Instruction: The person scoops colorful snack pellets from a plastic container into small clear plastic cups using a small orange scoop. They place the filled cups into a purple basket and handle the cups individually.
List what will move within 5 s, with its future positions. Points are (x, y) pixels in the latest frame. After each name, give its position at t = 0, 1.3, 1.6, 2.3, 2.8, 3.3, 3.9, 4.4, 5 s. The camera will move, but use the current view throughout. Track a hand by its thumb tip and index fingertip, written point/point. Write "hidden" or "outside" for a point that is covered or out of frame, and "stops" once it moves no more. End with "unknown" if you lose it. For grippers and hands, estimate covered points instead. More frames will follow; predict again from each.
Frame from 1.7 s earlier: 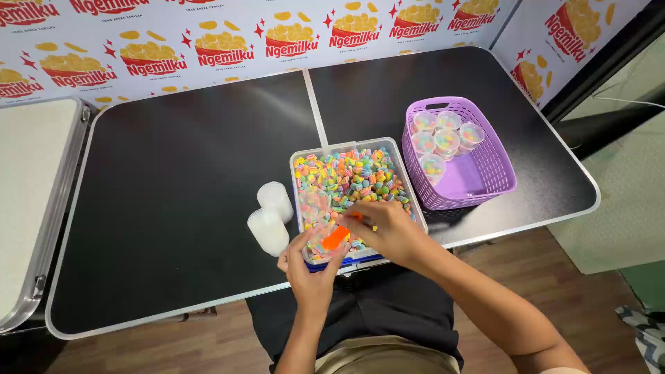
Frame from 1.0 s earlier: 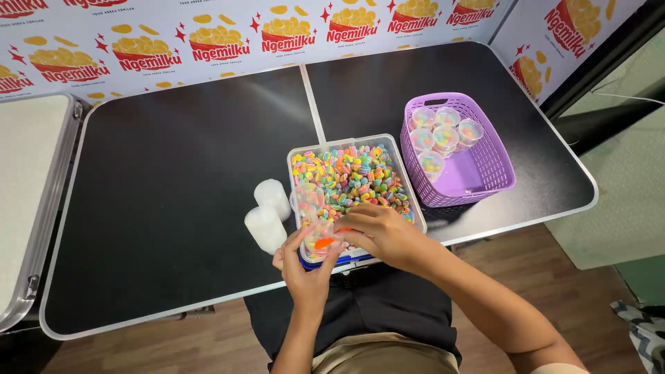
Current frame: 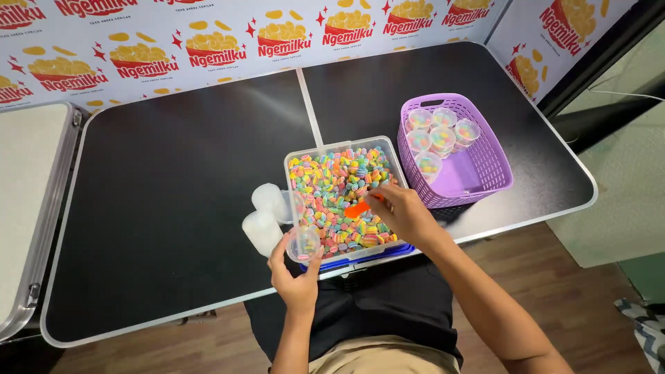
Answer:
small orange scoop: (361, 208) (320, 207) (316, 208) (320, 210) (318, 211) (319, 216) (340, 202) (331, 220) (319, 234)
left hand: (319, 250)/(286, 238) (320, 257)/(286, 244) (319, 258)/(285, 244) (319, 259)/(285, 245) (320, 256)/(284, 243) (318, 257)/(283, 245) (331, 248)/(296, 238) (337, 244)/(307, 234) (335, 249)/(306, 235)
right hand: (367, 201)/(365, 199) (321, 199)/(342, 208) (320, 197)/(342, 209) (327, 195)/(350, 204) (327, 195)/(325, 210) (323, 200)/(330, 220) (348, 184)/(354, 203) (337, 198)/(348, 223) (323, 217)/(339, 232)

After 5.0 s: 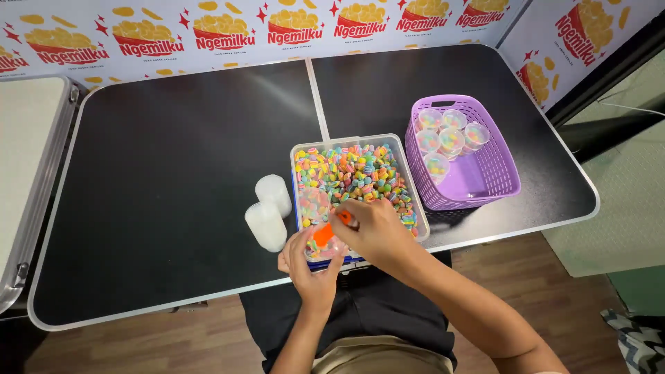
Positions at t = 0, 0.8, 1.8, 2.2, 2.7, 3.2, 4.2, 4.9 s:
small orange scoop: (328, 231) (325, 235) (359, 205) (351, 208) (362, 217) stops
left hand: (342, 247)/(313, 231) (341, 248)/(310, 233) (329, 248)/(294, 234) (329, 248)/(294, 235) stops
right hand: (334, 214)/(349, 230) (325, 233)/(326, 230) (372, 200)/(367, 197) (362, 197)/(357, 199) (369, 207)/(370, 208) (368, 207)/(368, 209) (366, 209)/(370, 213) (375, 203)/(372, 215)

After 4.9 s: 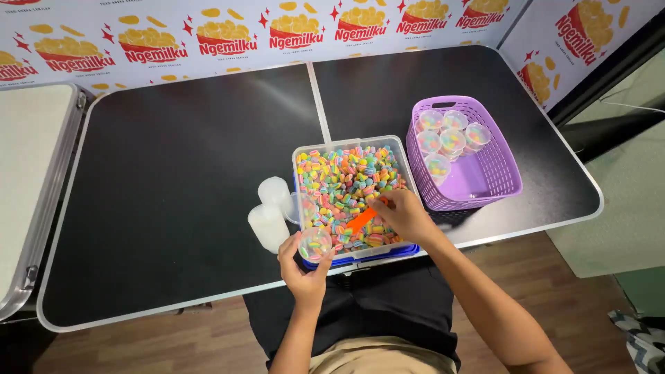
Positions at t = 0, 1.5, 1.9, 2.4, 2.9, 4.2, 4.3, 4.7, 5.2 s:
small orange scoop: (364, 218) (340, 245) (347, 250) (342, 239) (331, 247) (343, 194) (339, 193) (341, 187) (338, 193)
left hand: (331, 250)/(300, 238) (347, 254)/(310, 242) (343, 257)/(307, 243) (344, 253)/(307, 243) (339, 254)/(305, 243) (331, 251)/(296, 238) stops
right hand: (376, 203)/(373, 216) (364, 240)/(351, 245) (370, 255)/(365, 252) (351, 233)/(352, 234) (340, 240)/(339, 242) (356, 192)/(353, 189) (349, 192)/(347, 187) (349, 181)/(347, 180) (346, 188)/(346, 188)

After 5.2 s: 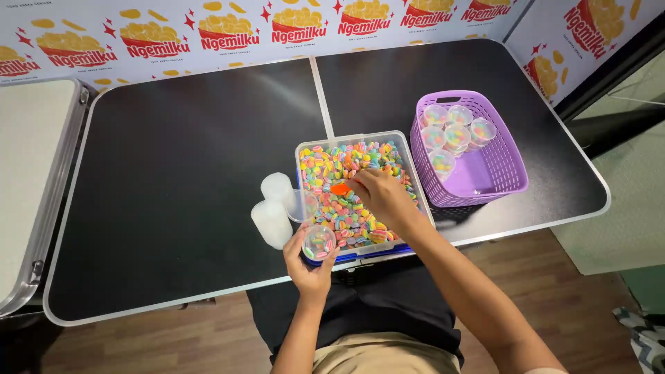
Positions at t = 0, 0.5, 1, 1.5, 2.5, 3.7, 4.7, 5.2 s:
small orange scoop: (342, 188) (343, 192) (348, 195) (348, 199) (336, 210) (330, 216) (340, 220) (326, 230)
right hand: (351, 183)/(350, 184) (351, 187)/(350, 190) (360, 186)/(359, 197) (362, 188)/(363, 199) (352, 197)/(349, 205) (343, 204)/(353, 222) (356, 207)/(354, 214) (336, 222)/(355, 235)

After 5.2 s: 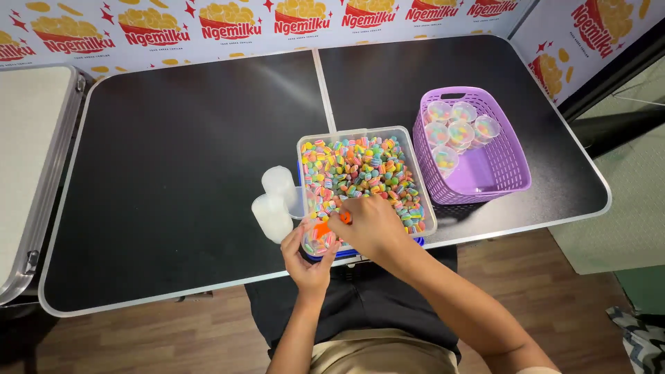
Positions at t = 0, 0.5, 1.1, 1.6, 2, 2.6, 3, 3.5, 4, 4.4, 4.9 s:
small orange scoop: (327, 225) (333, 221) (323, 227) (324, 231) (326, 233) (356, 198) (352, 211) (350, 215) (349, 217) (351, 219) (346, 226)
right hand: (337, 217)/(357, 231) (332, 215)/(345, 230) (327, 214)/(342, 230) (329, 216)/(347, 234) (329, 219)/(350, 236) (364, 181)/(377, 197) (358, 197)/(364, 204) (356, 200)/(363, 208) (349, 203)/(357, 210) (357, 200)/(367, 211) (348, 212)/(353, 218)

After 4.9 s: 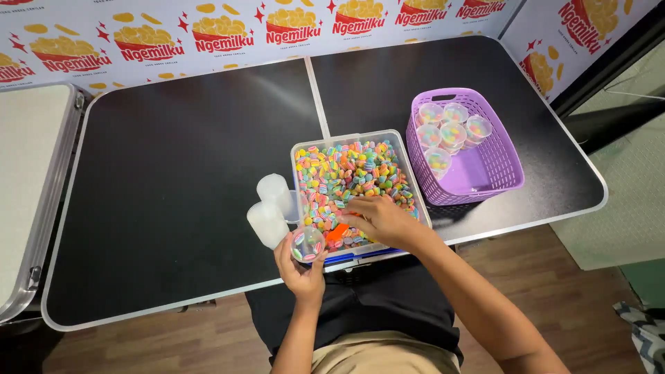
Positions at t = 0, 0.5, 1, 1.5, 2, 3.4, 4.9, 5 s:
small orange scoop: (339, 231) (338, 232) (344, 215) (320, 230) (313, 235) (330, 210) stops
right hand: (340, 216)/(346, 222) (341, 212)/(347, 226) (356, 193)/(359, 211) (327, 209)/(335, 226) (317, 222)/(326, 229) (336, 198)/(342, 206) (332, 193)/(332, 199) (333, 196)/(331, 203)

